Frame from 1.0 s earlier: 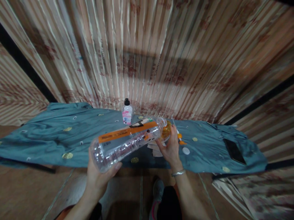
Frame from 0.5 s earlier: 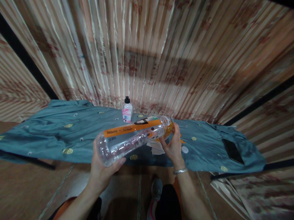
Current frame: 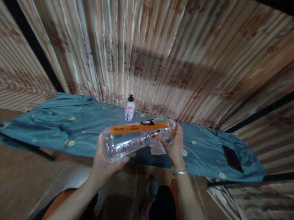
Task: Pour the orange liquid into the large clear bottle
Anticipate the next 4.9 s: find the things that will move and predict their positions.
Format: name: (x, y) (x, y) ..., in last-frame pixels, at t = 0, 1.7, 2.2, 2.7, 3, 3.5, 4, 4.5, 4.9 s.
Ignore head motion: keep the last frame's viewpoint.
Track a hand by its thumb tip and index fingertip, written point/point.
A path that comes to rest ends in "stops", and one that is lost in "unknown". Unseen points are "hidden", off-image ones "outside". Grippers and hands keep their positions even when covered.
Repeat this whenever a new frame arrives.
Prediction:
large clear bottle with orange label: (137, 138) (134, 136) (132, 138) stops
small clear container of orange liquid: (174, 131) (171, 128) stops
left hand: (128, 154)/(111, 129) (126, 156)/(112, 134) (124, 157)/(111, 134) (124, 156)/(110, 135) (125, 156)/(110, 135) (126, 156)/(111, 134) (126, 156)/(111, 133) stops

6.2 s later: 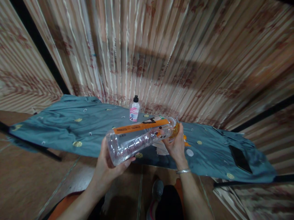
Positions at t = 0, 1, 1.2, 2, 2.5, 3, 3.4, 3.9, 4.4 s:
large clear bottle with orange label: (139, 138) (136, 140) (134, 141) (130, 142) (130, 143) (130, 143) (129, 143) (133, 142) (136, 141)
left hand: (137, 154)/(118, 132) (130, 157)/(109, 130) (128, 157)/(108, 131) (126, 159)/(106, 136) (125, 159)/(106, 137) (128, 161)/(109, 139) (127, 160)/(109, 139) unknown

